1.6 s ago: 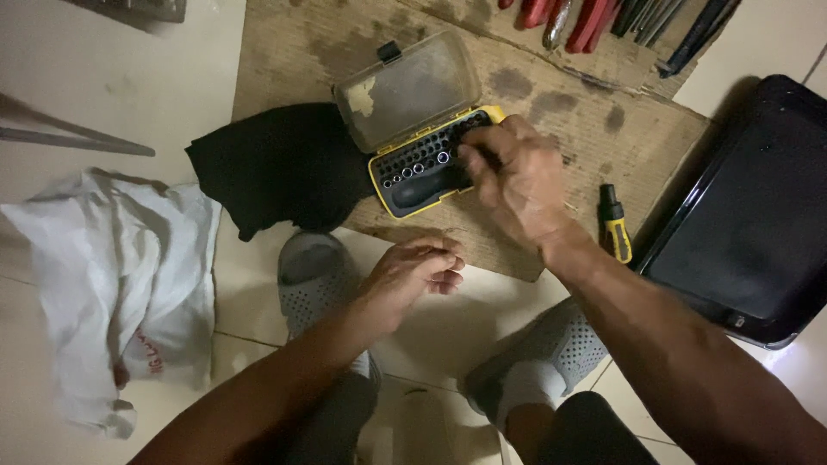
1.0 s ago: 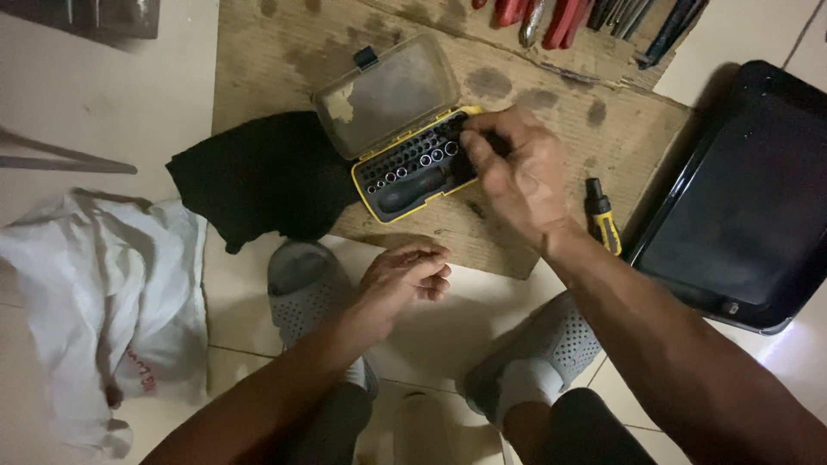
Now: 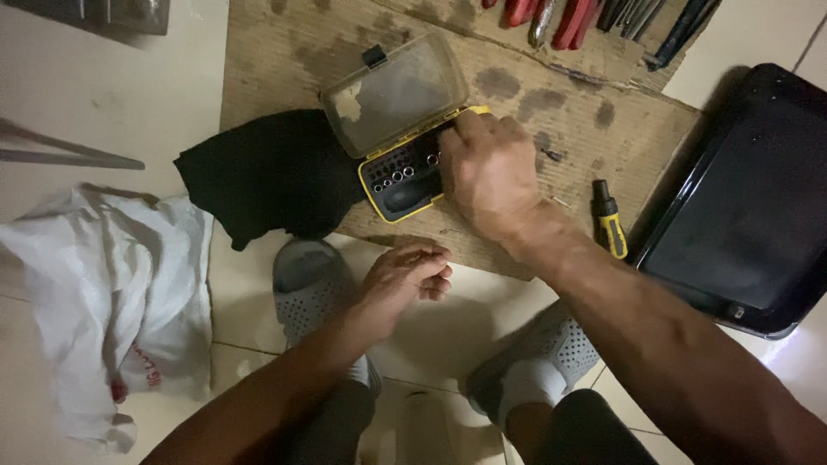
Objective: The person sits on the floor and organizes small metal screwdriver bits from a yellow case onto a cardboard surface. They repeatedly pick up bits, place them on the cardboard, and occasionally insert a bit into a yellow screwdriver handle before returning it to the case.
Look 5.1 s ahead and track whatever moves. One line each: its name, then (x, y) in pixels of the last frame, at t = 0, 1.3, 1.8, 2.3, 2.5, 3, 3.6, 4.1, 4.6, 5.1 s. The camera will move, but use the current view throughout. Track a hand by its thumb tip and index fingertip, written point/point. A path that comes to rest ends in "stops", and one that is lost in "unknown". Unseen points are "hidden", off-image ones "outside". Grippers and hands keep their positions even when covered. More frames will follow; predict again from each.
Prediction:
small metal screwdriver bit: hidden hidden hidden (429, 209) (435, 210) (453, 189) (431, 137) (432, 134) hidden hidden
left hand: (444, 257)/(447, 260) (442, 262)/(446, 258) (437, 234)/(443, 236) (424, 193)/(435, 198) (433, 195)/(439, 203) (425, 214)/(431, 221) (446, 248)/(449, 253) (454, 273)/(451, 268) (448, 268)/(447, 266) (434, 254)/(432, 259)
right hand: (452, 145)/(454, 156) (460, 134)/(453, 141) (455, 137)/(452, 158) (437, 224)/(440, 199) (441, 218)/(437, 211) (473, 200)/(469, 188) (441, 145)/(434, 142) (445, 137)/(439, 142) (438, 145)/(428, 143) (444, 261)/(442, 255)

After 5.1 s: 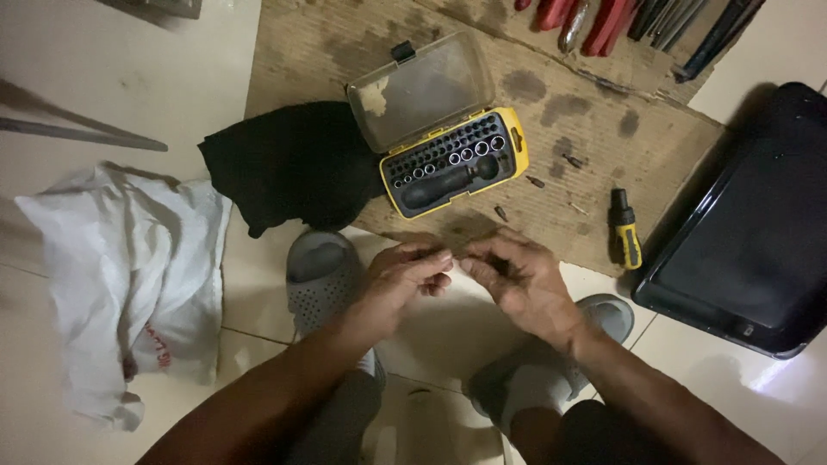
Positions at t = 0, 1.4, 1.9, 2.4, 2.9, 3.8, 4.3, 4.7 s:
small dark screwdriver bit: (500, 212) (500, 212) (498, 209) (487, 236) (487, 231) (482, 233) (498, 183) (475, 129)
small dark screwdriver bit: (455, 258) (516, 195) stops
thin dark screwdriver bit: hidden hidden hidden (474, 233) (472, 227) (467, 220) (453, 207) (456, 222)
left hand: (450, 254)/(447, 258) (426, 246)/(414, 248) (458, 251)/(459, 244) (484, 242)/(480, 228) (471, 229)/(470, 222) (470, 223)/(470, 219) (452, 215)/(449, 213) (456, 227)/(454, 227)
right hand: (462, 261)/(460, 255) (525, 214)/(540, 205) (504, 224)/(508, 213) (481, 242)/(482, 248) (492, 240)/(487, 236) (486, 246)/(482, 237) (504, 197)/(492, 186) (479, 146)/(474, 137)

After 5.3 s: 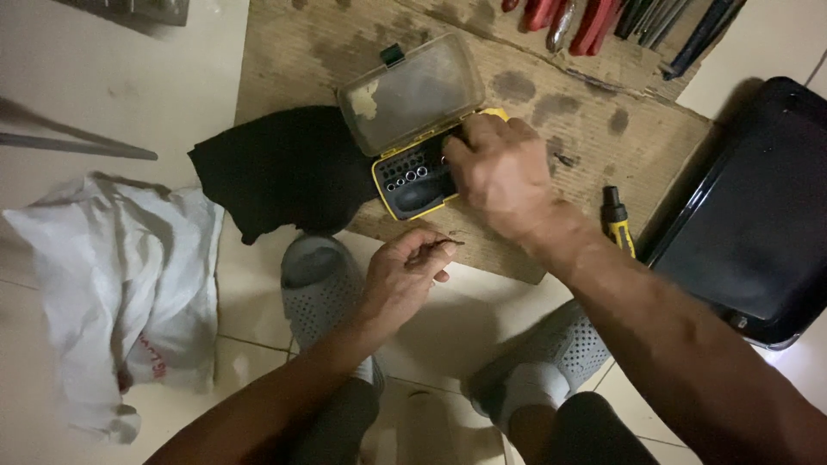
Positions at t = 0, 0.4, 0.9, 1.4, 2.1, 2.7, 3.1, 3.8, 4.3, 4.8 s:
small dark screwdriver bit: (565, 160) (565, 160) (574, 156) (534, 230) (489, 244) (490, 242) (488, 244) (484, 242) (453, 143) hidden
thin dark screwdriver bit: (452, 242) (453, 246) (470, 252) (475, 236) (478, 239) (477, 240) (474, 240) (471, 240) (460, 250) (459, 256)
left hand: (454, 245)/(451, 245) (454, 253)/(451, 251) (466, 253)/(464, 255) (471, 238)/(472, 247) (481, 238)/(481, 243) (481, 246)/(478, 240) (477, 245)/(475, 248) (473, 242)/(468, 244) (459, 251)/(458, 240) (457, 258)/(457, 249)
right hand: (463, 152)/(459, 159) (465, 184)/(447, 156) (566, 169)/(578, 166) (522, 236)/(525, 227) (488, 250)/(492, 240) (491, 248)/(490, 243) (490, 242)/(487, 252) (488, 244)/(486, 250) (457, 156)/(456, 149) (452, 147)/(461, 144)

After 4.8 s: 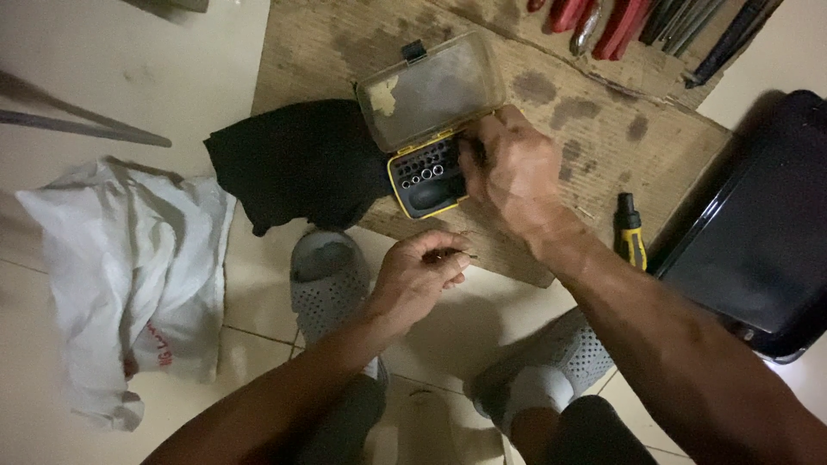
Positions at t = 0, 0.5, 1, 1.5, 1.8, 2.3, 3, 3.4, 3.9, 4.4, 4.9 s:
small dark screwdriver bit: (546, 184) (546, 184) (546, 184) (546, 184) (546, 184) (546, 184) (546, 184) (546, 184) (549, 185) (528, 196) (468, 147)
thin dark screwdriver bit: (468, 256) (467, 260) (460, 229) (483, 202) (469, 150) hidden hidden hidden hidden hidden hidden
left hand: (466, 257)/(466, 248) (467, 263)/(466, 252) (456, 236)/(452, 220) (460, 234)/(451, 214) (453, 236)/(442, 218) (449, 233)/(436, 215) (446, 237)/(436, 220) (446, 238)/(440, 221) (457, 244)/(449, 227) (466, 243)/(460, 231) (458, 247)/(454, 234)
right hand: (466, 145)/(475, 143) (467, 146)/(464, 152) (465, 235)/(461, 228) (483, 238)/(476, 208) (477, 165)/(474, 155) (478, 153)/(481, 154) (466, 158)/(460, 156) (458, 188)/(456, 174) (545, 198)/(555, 175) (527, 205)/(528, 200) (473, 161)/(470, 148)

